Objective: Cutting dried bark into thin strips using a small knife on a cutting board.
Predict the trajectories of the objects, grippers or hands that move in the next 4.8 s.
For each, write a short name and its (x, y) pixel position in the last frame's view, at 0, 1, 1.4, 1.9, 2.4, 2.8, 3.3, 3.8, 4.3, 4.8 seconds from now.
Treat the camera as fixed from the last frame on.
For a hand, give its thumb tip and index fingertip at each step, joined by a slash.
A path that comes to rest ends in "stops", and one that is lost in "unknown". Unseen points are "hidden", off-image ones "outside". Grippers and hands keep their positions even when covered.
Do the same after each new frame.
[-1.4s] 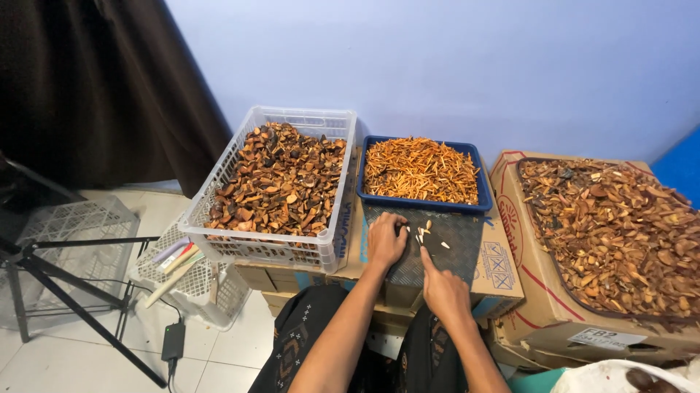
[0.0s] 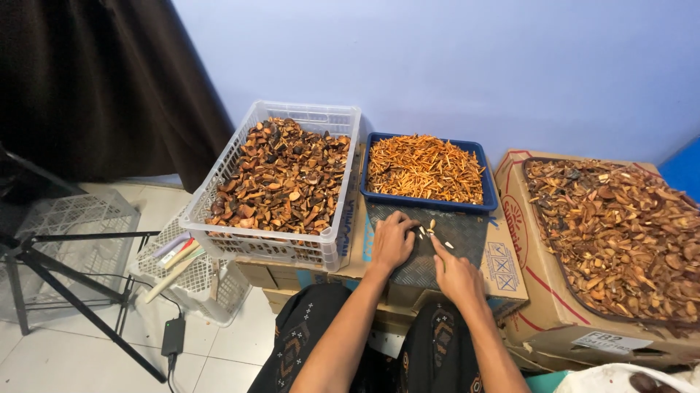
small green-handled knife: (433, 237) (426, 233) (429, 239) (439, 249) (434, 234) (434, 234) (434, 235) (439, 249) (441, 250) (433, 234)
right hand: (437, 259)/(430, 239) (434, 256)/(425, 236) (431, 261)/(427, 240) (442, 273)/(436, 249) (438, 254)/(433, 234) (439, 255)/(433, 236) (438, 257)/(432, 236) (438, 258)/(429, 237) (438, 256)/(432, 234) (434, 251)/(430, 232)

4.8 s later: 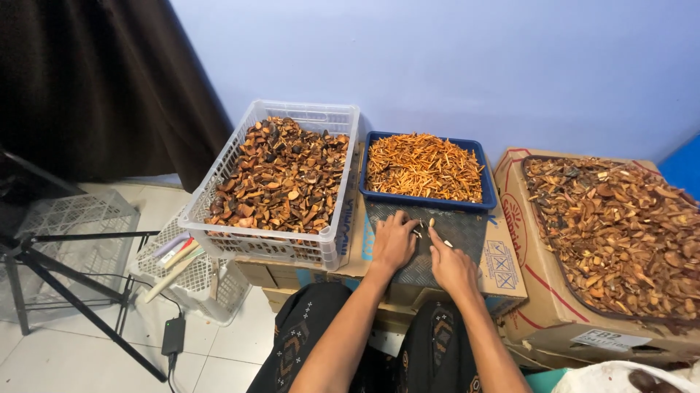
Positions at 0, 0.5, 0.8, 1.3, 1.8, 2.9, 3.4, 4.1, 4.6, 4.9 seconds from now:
small green-handled knife: (432, 233) (431, 234) (427, 228) (435, 246) (441, 243) (437, 240) (440, 250) (435, 264) stops
left hand: (412, 236)/(418, 225) (413, 236)/(418, 226) (414, 236)/(418, 226) (414, 235)/(417, 224) (417, 239)/(427, 235) (419, 243)/(425, 238) (418, 240)/(423, 238) (416, 233)/(419, 225) (415, 241)/(423, 245) (411, 235)/(413, 234)
right hand: (434, 250)/(430, 231) (434, 251)/(429, 232) (432, 246)/(426, 227) (440, 270)/(434, 251) (443, 264)/(438, 245) (437, 260)/(435, 243) (441, 270)/(441, 253) (438, 276)/(437, 257) stops

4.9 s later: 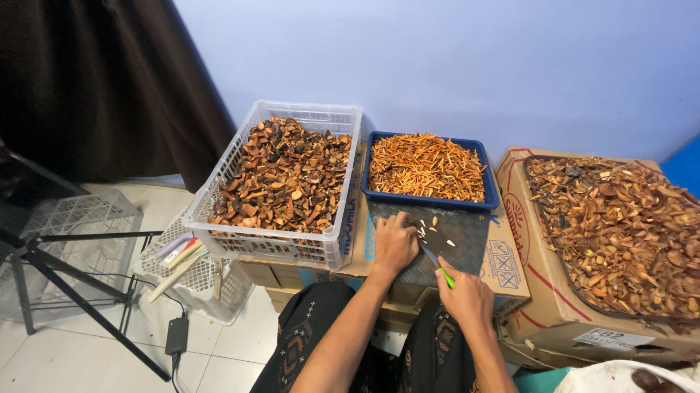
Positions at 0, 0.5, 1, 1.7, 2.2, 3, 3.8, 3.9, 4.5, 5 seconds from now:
small green-handled knife: (439, 265) (451, 253) (448, 241) (441, 239) (441, 240) (468, 255) (466, 251) (466, 250) (462, 247) (457, 246)
left hand: (413, 235)/(416, 234) (417, 238)/(424, 234) (418, 238)/(425, 230) (418, 240)/(427, 232) (419, 239)/(427, 232) (424, 241)/(441, 242) stops
right hand: (440, 273)/(440, 260) (452, 261)/(451, 252) (452, 262)/(448, 243) (446, 257)/(438, 241) (444, 254)/(440, 240) (475, 273)/(464, 254) (480, 264)/(466, 255) (480, 264)/(467, 255) (475, 263)/(465, 256) (469, 263)/(457, 252)

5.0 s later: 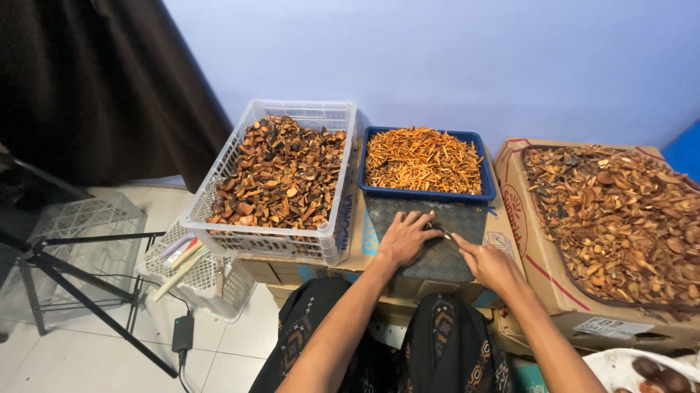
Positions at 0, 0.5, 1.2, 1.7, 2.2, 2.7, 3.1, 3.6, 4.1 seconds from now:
small green-handled knife: (453, 238) (473, 254) (420, 240) (415, 238) (421, 239) (415, 239) (431, 242) (433, 228) (434, 231)
left hand: (423, 235)/(438, 234) (422, 237)/(436, 232) (387, 222)/(395, 212) (392, 220)/(399, 213) (392, 221)/(399, 213) (391, 221)/(398, 213) (406, 227)/(412, 217) (412, 233)/(423, 216) (414, 232)/(422, 221)
right hand: (465, 255)/(454, 245) (477, 270)/(469, 252) (415, 266)/(420, 244) (415, 263)/(415, 244) (424, 257)/(421, 236) (420, 252)/(411, 237) (432, 252)/(424, 231) (438, 242)/(435, 228) (439, 252)/(434, 229)

